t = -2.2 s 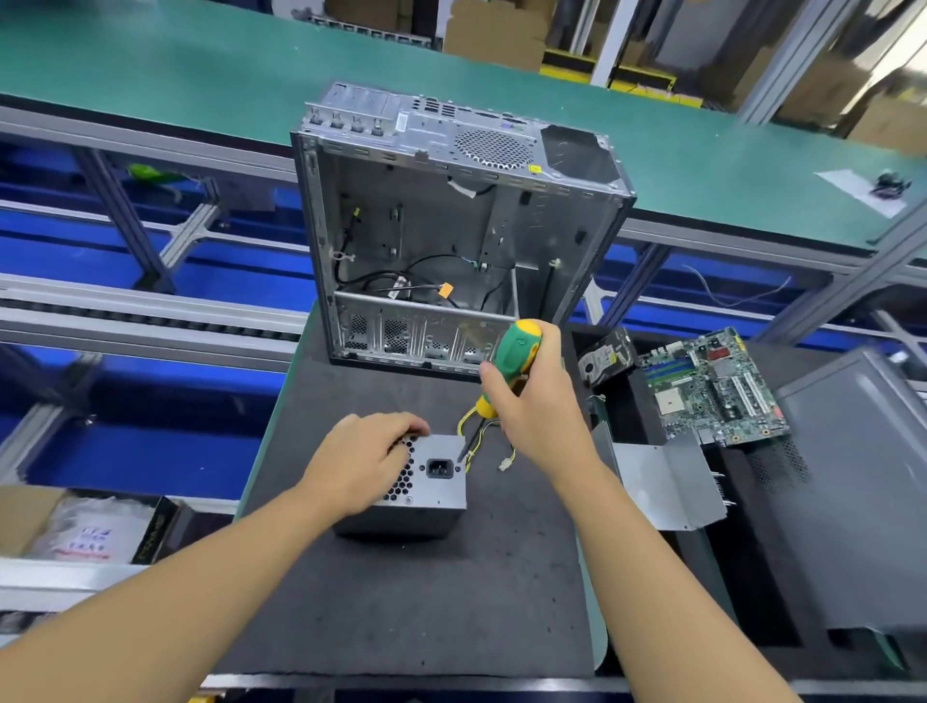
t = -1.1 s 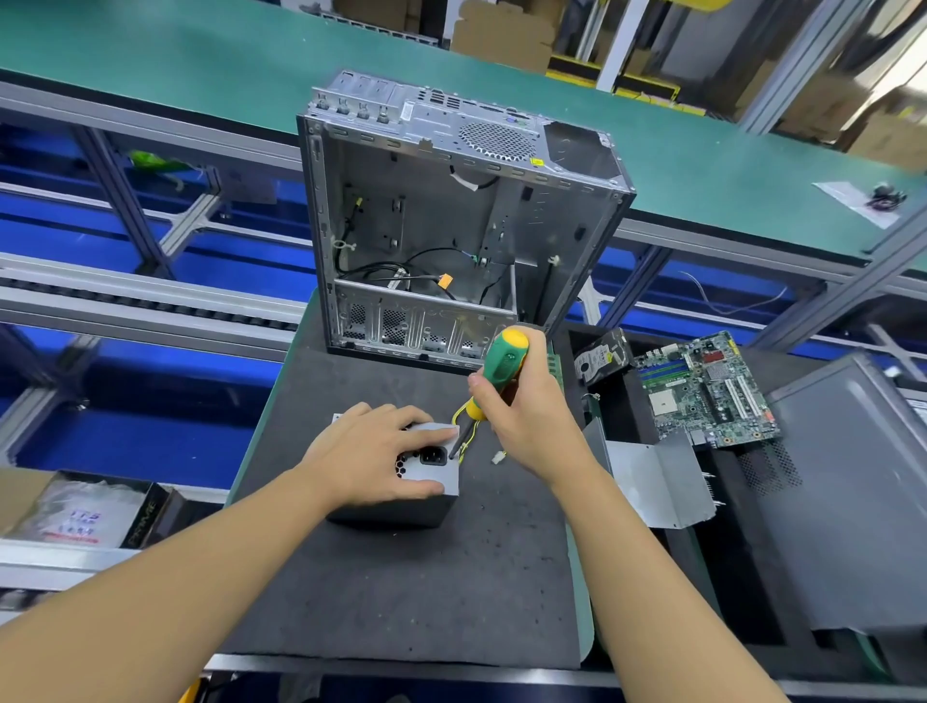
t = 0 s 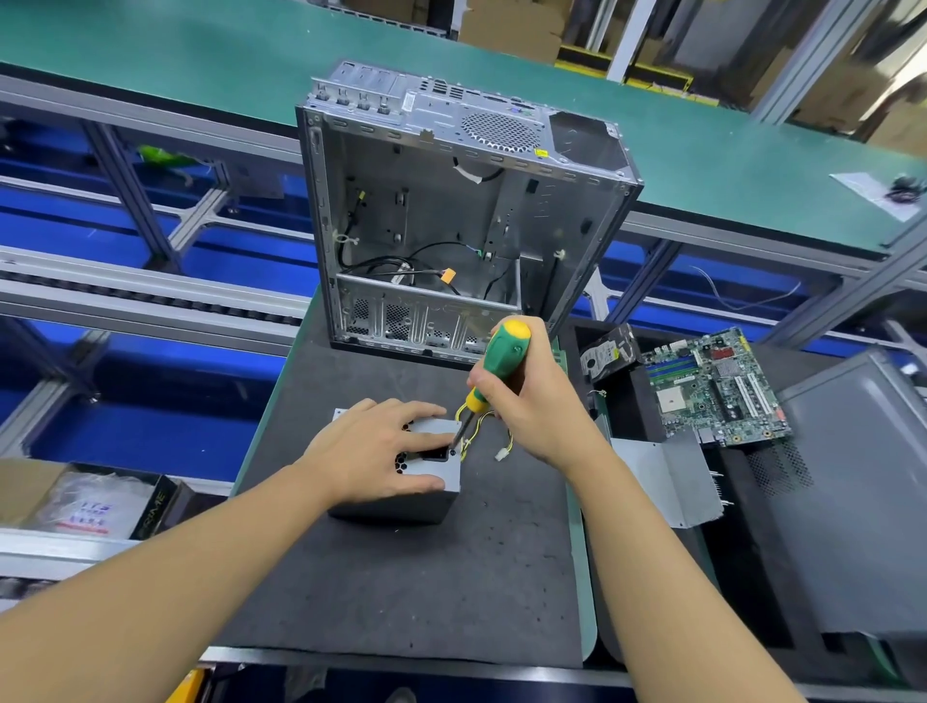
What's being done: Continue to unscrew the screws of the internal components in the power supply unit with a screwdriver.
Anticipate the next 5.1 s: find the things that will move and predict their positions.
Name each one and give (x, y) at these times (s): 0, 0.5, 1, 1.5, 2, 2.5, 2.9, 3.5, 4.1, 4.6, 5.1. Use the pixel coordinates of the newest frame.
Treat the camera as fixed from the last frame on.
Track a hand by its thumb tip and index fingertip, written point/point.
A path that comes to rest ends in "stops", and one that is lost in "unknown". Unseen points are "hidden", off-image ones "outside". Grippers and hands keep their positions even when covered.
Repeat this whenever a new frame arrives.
green and yellow screwdriver: (490, 375) (492, 377) (493, 376) (489, 375) (486, 374) (473, 381) (472, 383) (468, 385) (468, 386) (472, 385) (476, 390)
left hand: (442, 476)/(455, 436) (442, 477)/(455, 442) (443, 479)/(455, 443) (444, 474)/(454, 445) (451, 448)/(453, 447) (447, 450)/(452, 451) (466, 449)/(464, 443) (465, 451)/(463, 443) (457, 450)/(456, 444) (406, 440)/(446, 442) (427, 446)/(448, 452)
right hand: (473, 371)/(493, 345) (472, 371)/(494, 347) (478, 371)/(499, 348) (470, 374)/(491, 347) (470, 375)/(487, 340) (456, 394)/(466, 364) (452, 397)/(472, 368) (447, 357)/(453, 337) (449, 360)/(456, 342) (474, 350)/(458, 303) (468, 356)/(453, 361)

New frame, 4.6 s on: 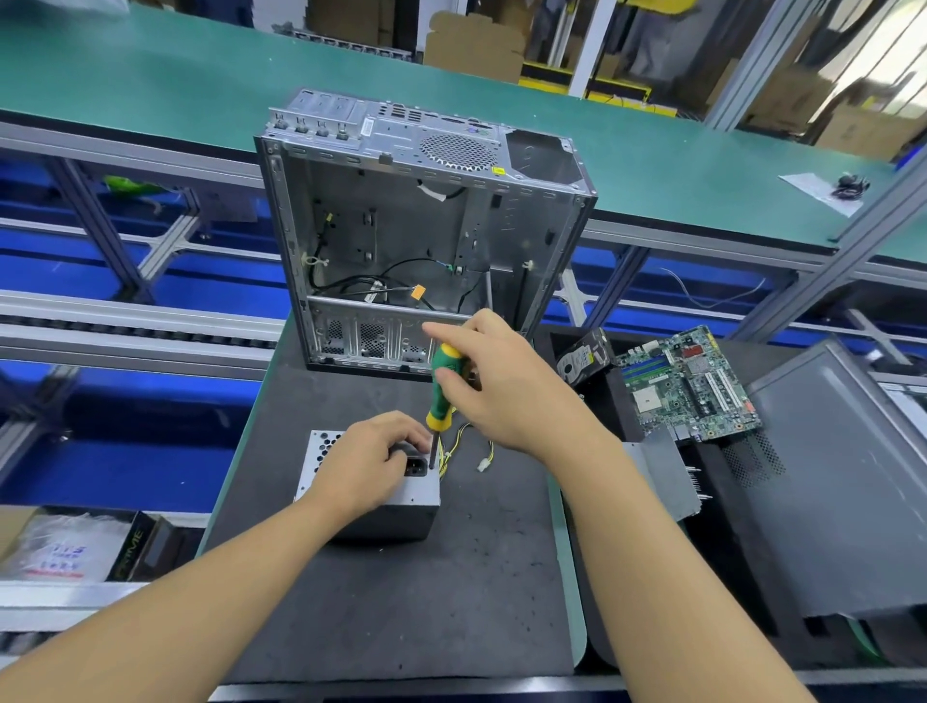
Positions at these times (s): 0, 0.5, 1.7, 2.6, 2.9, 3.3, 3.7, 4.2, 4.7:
left hand: (384, 457)/(423, 456) (405, 462)/(426, 467) (376, 443)/(407, 438) (368, 439)/(399, 435) (368, 439)/(399, 435) (371, 439)/(401, 437) (409, 456)/(428, 456) (425, 463)/(428, 466) (417, 466)/(426, 467)
right hand: (441, 364)/(423, 319) (435, 370)/(422, 377) (446, 369)/(419, 345) (441, 377)/(424, 348) (460, 371)/(405, 351) (452, 374)/(419, 380) (443, 362)/(419, 322) (453, 371)/(418, 345) (437, 363)/(426, 335)

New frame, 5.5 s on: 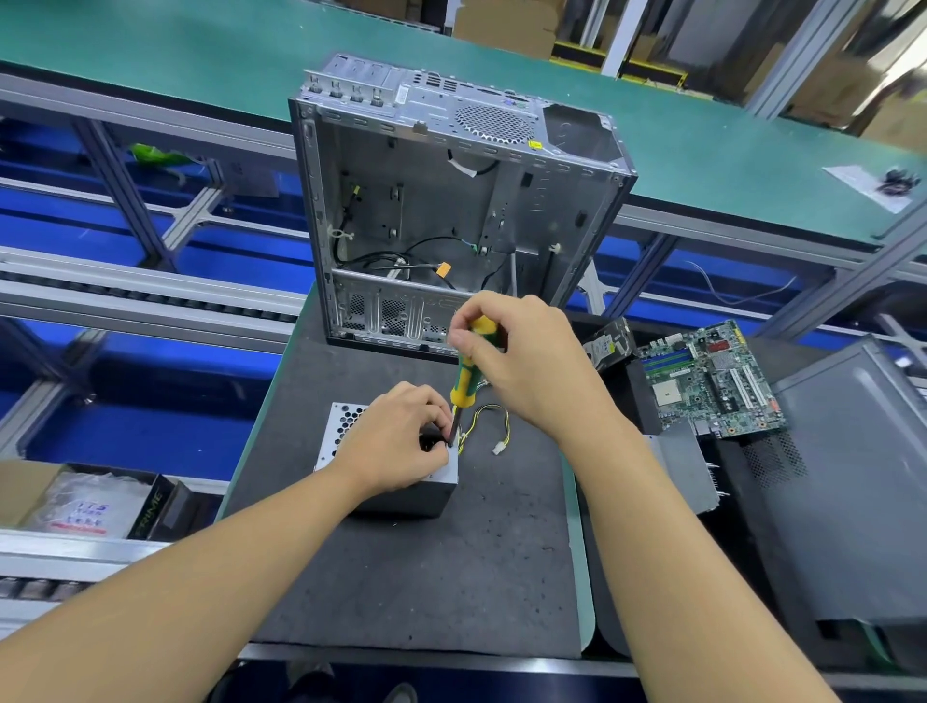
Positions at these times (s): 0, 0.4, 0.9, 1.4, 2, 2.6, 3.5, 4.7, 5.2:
right hand: (449, 333)/(454, 336) (470, 345)/(460, 325) (456, 341)/(450, 344) (467, 345)/(452, 321) (450, 336)/(453, 324) (435, 341)/(449, 337) (472, 339)/(446, 291) (447, 350)/(442, 323) (487, 355)/(447, 323)

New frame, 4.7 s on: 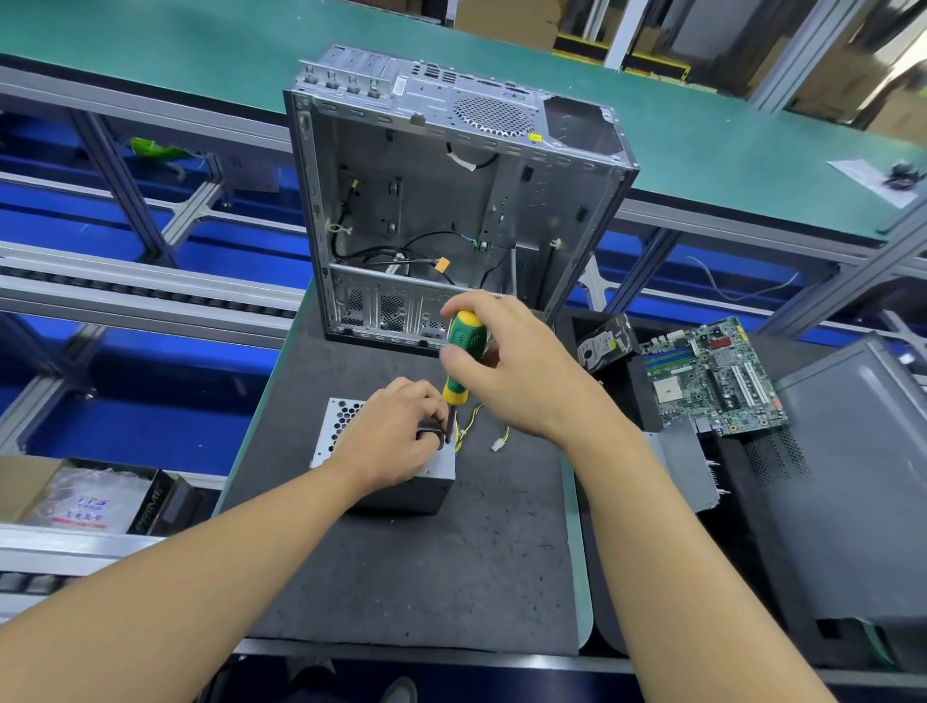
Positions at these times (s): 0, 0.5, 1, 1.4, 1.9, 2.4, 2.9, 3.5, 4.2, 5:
right hand: (444, 347)/(439, 319) (485, 352)/(445, 319) (481, 346)/(454, 313) (453, 331)/(457, 335) (445, 327)/(448, 323) (473, 355)/(447, 322) (476, 338)/(457, 317) (456, 344)/(458, 330) (471, 353)/(449, 334) (447, 336)/(447, 308)

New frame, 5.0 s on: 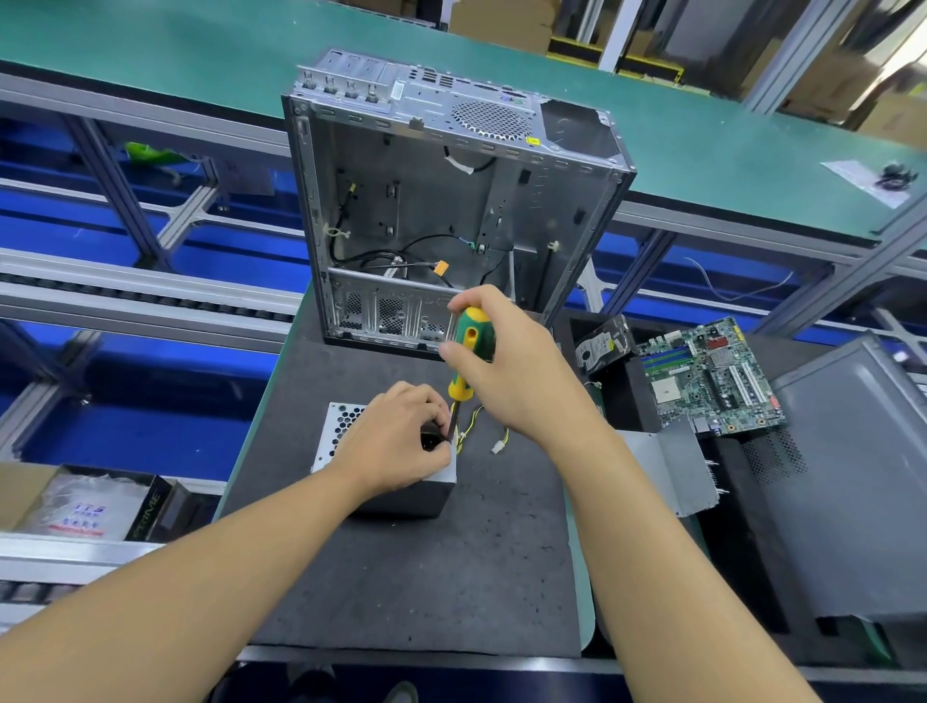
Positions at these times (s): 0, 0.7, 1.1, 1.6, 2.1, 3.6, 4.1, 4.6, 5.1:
green and yellow screwdriver: (463, 371) (496, 365) (524, 393) (631, 453) (652, 537) (436, 358) (446, 366) (432, 372) (418, 381)
left hand: (446, 444)/(441, 441) (452, 383)/(462, 385) (496, 386)/(504, 391) (599, 440)/(597, 444) (579, 494)/(585, 507) (405, 444)/(408, 447) stops
right hand: (448, 340)/(448, 312) (471, 370)/(462, 339) (495, 394)/(498, 381) (597, 442)/(609, 443) (655, 545)/(656, 542) (417, 316)/(441, 317) (435, 331)/(455, 326) (417, 344)/(439, 332) (393, 369)/(413, 342)

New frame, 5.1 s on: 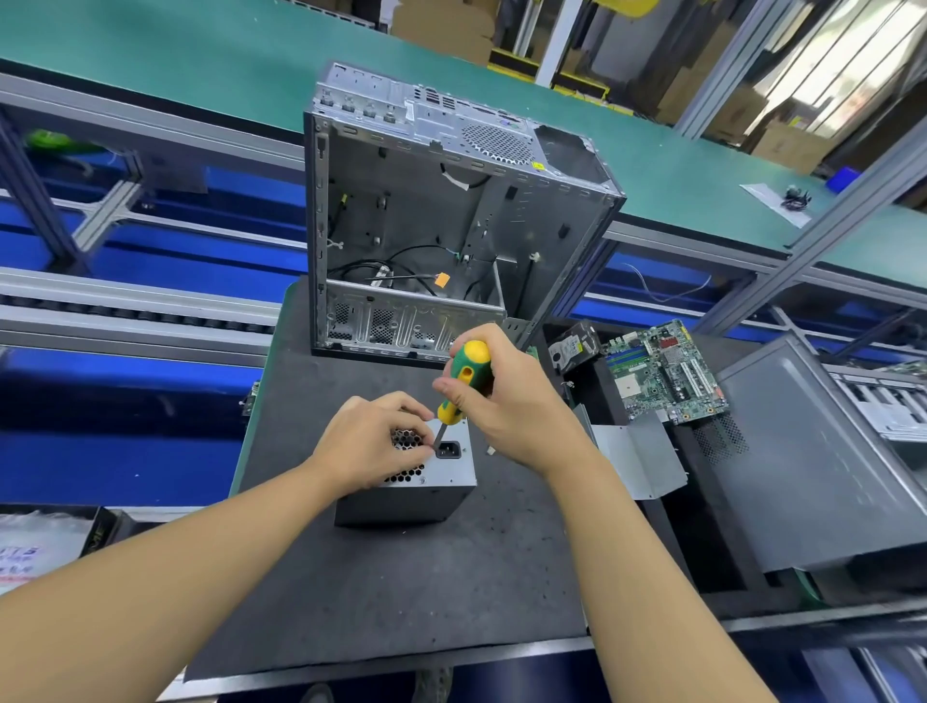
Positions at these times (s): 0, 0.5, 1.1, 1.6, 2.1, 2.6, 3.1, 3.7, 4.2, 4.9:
right hand: (435, 381)/(452, 355) (442, 376)/(446, 341) (453, 372)/(461, 345) (455, 373)/(463, 346) (449, 379)/(461, 349) (453, 378)/(466, 349) (438, 365)/(476, 358) (457, 353)/(455, 362) (443, 346)/(443, 342) (445, 352)/(419, 336)

